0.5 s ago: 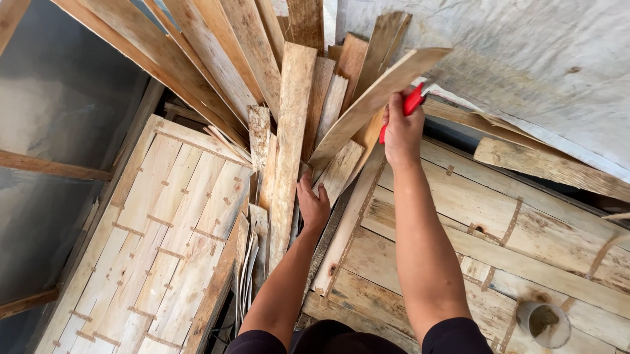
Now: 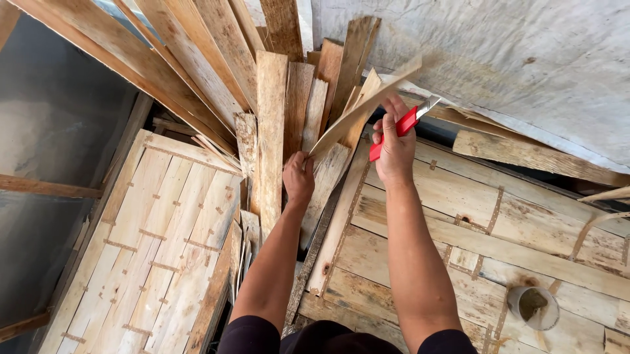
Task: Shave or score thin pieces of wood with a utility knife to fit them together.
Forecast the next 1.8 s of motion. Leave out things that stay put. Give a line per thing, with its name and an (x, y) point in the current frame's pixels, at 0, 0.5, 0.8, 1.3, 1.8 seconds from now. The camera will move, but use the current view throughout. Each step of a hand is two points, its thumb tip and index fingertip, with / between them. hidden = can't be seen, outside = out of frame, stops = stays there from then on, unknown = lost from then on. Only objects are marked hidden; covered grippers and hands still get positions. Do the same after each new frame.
long thin wood strip: (362, 106) (450, 104) (456, 113) (473, 156) (545, 213)
red utility knife: (402, 127) (387, 149) (392, 157) (502, 184) outside
left hand: (311, 157)/(308, 157) (363, 151)/(360, 146) (331, 164)/(338, 174) (314, 196)/(344, 197) (396, 213)/(415, 214)
right hand: (390, 113)/(390, 101) (372, 137)/(381, 124) (386, 143)/(391, 125) (496, 162)/(505, 143) outside

